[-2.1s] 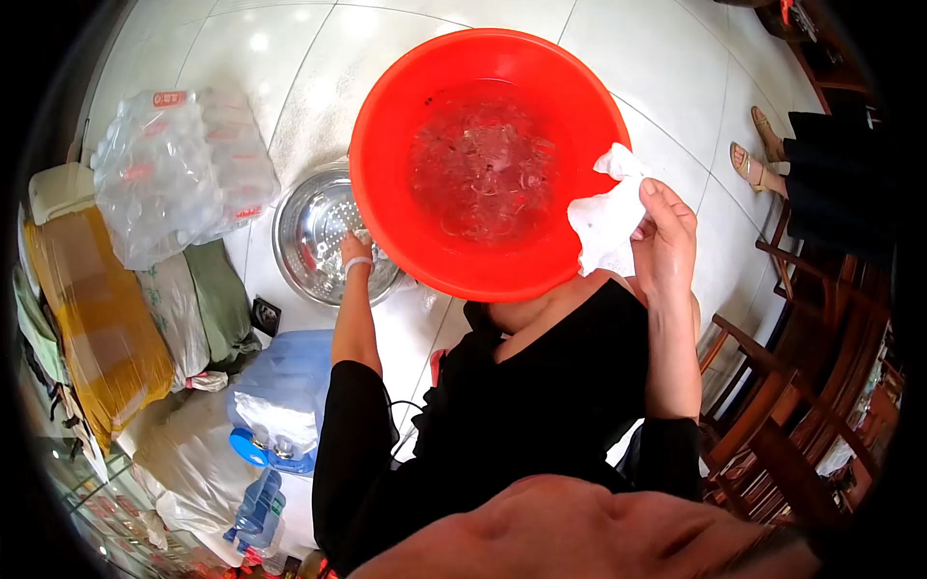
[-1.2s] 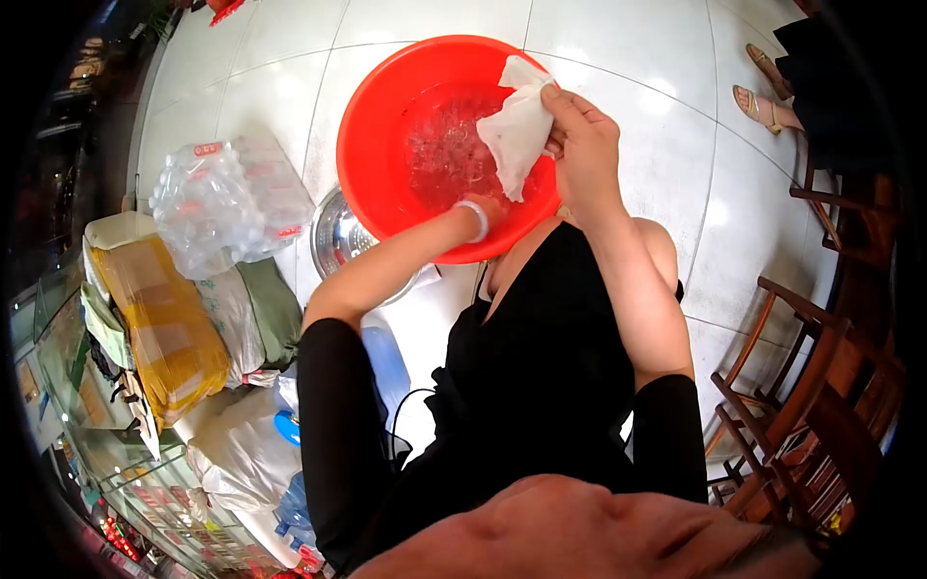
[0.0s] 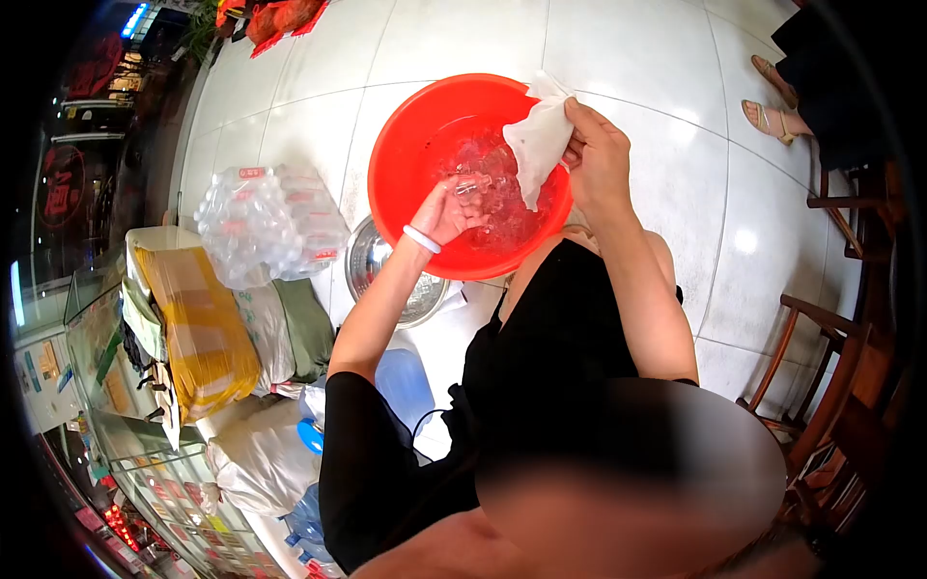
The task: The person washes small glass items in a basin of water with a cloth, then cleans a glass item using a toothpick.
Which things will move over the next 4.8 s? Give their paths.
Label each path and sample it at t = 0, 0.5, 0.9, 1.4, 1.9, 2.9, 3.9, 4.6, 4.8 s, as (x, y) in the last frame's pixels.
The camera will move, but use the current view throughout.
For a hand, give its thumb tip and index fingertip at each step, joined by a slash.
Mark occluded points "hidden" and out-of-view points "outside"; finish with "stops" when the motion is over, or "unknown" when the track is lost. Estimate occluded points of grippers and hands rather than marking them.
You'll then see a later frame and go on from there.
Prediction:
white cloth: (539, 138) (527, 139) (539, 155) (534, 165) (537, 159) (541, 146) (540, 161) stops
small clear shot glass: (468, 193) hidden hidden hidden (433, 170) hidden (386, 189) (414, 218) (429, 215)
left hand: (454, 177)/(480, 178) (476, 204)/(477, 186) (468, 195)/(469, 179) (453, 211)/(444, 198) (447, 184)/(446, 168) (465, 204)/(455, 194) (370, 178)/(410, 210) (373, 212)/(439, 165) (386, 236)/(425, 150)
right hand: (573, 101)/(558, 106) (564, 110)/(545, 115) (567, 116)/(547, 121) (562, 118)/(543, 123) (574, 122)/(556, 129) (574, 117)/(556, 121) (566, 126)/(552, 127) stops

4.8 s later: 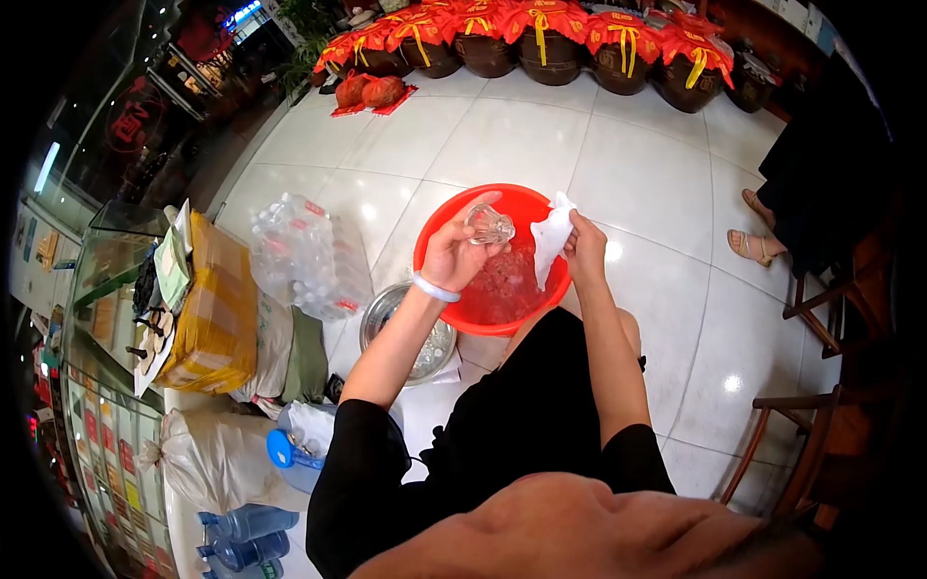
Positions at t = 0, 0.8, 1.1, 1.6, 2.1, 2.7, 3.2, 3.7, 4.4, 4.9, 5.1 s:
white cloth: (552, 236) (549, 236) (549, 236) (549, 235) (548, 237) (544, 241) (536, 242) (538, 238) (541, 236) (530, 235) (500, 245)
small clear shot glass: (491, 226) (492, 231) (482, 219) (462, 217) (435, 235) (395, 251) (404, 339) hidden hidden hidden hidden
left hand: (468, 226)/(497, 195) (484, 251)/(480, 210) (479, 234)/(474, 208) (446, 212)/(474, 219) (430, 221)/(443, 260) (382, 249)/(398, 259) (421, 340)/(405, 336) (430, 330)/(423, 328) (345, 247)/(354, 224) (536, 214)/(541, 202) (558, 217)/(563, 202)
right hand: (573, 212)/(563, 215) (572, 210)/(563, 216) (572, 211)/(564, 217) (570, 213)/(562, 218) (569, 212)/(560, 216) (564, 214)/(558, 225) (554, 216)/(547, 223) (559, 214)/(551, 219) (559, 215)/(551, 220) (535, 234)/(526, 237) (536, 241)/(525, 237)

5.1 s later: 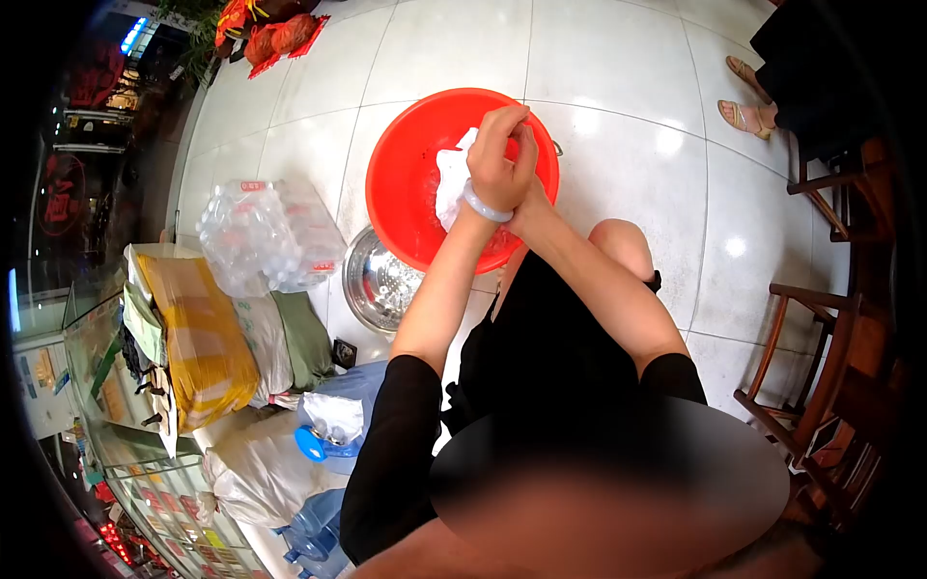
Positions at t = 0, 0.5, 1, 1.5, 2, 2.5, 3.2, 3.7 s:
white cloth: (455, 177) (450, 176) (463, 162) (493, 132) (498, 127) (499, 126) (508, 137) (501, 132)
left hand: (522, 132)/(523, 112) (491, 104)/(511, 91) (529, 139)/(533, 125) (435, 209)/(437, 197) (453, 206)/(453, 196) (455, 215)/(456, 208) (426, 166)/(445, 176) (448, 222)/(442, 204)
right hand: (500, 159)/(484, 157) (488, 159)/(476, 154) (496, 145)/(497, 159) (519, 119)/(516, 133) (525, 116)/(519, 127) (529, 112)/(522, 123) (540, 120)/(533, 132) (529, 124)/(519, 131)

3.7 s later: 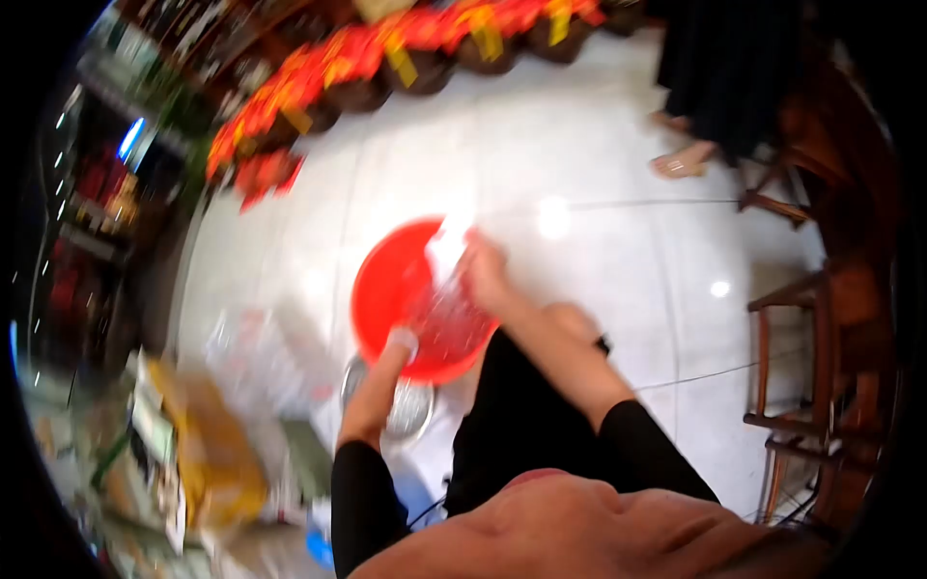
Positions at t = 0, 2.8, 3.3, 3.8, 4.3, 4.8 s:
small clear shot glass: hidden (413, 298) (412, 297) (380, 288) (376, 287) (380, 297)
left hand: (426, 334)/(419, 318) (415, 295)/(419, 289) (404, 309)/(411, 300) (355, 274)/(390, 273) (347, 278)/(393, 279) (359, 280)/(397, 276)

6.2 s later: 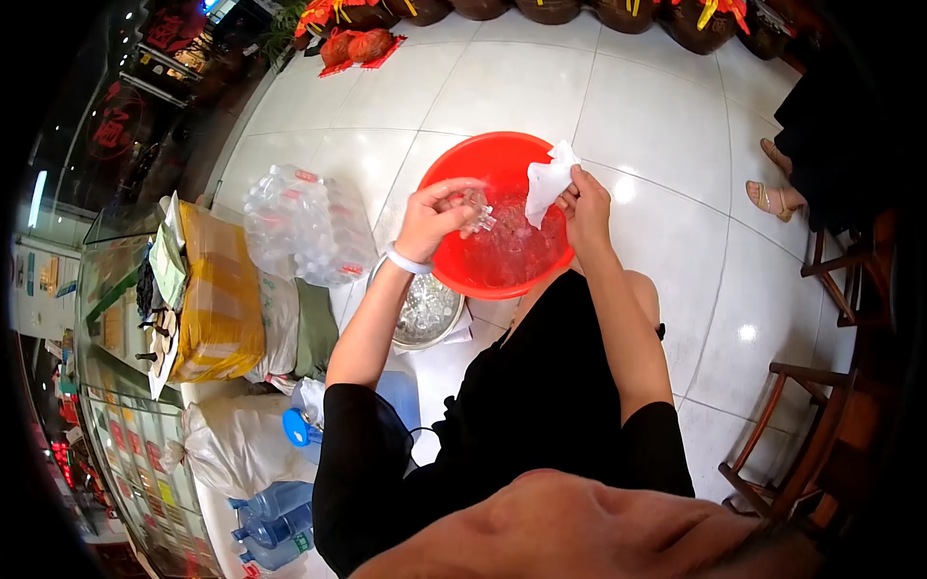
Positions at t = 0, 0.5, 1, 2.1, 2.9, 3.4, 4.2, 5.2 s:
small clear shot glass: (475, 213) (466, 219) (405, 289) hidden hidden hidden hidden hidden
left hand: (471, 214)/(479, 183) (462, 220)/(466, 211) (419, 291)/(406, 291) (454, 229)/(461, 219) (481, 255)/(482, 252) (498, 279)/(498, 276) (499, 228)/(510, 219) (489, 236)/(497, 207)

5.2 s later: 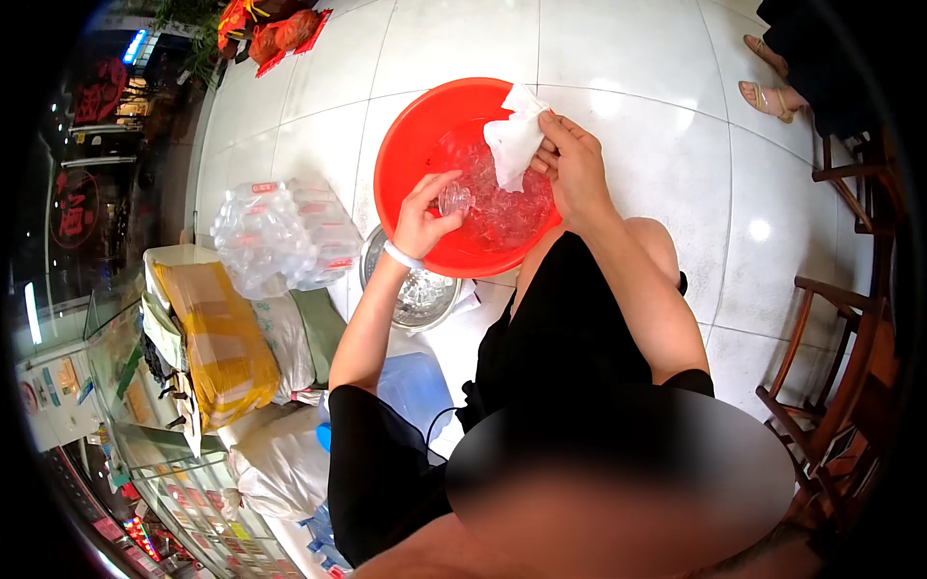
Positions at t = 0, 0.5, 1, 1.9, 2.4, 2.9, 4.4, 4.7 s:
small clear shot glass: (455, 200) (469, 174) (463, 180) (454, 191) (446, 187) hidden hidden (445, 167)
left hand: (458, 217)/(459, 180) (467, 200)/(466, 180) (469, 212)/(466, 197) (460, 203)/(457, 183) (449, 205)/(451, 195) (460, 222)/(461, 210) (459, 228)/(455, 208) (464, 188)/(465, 167)

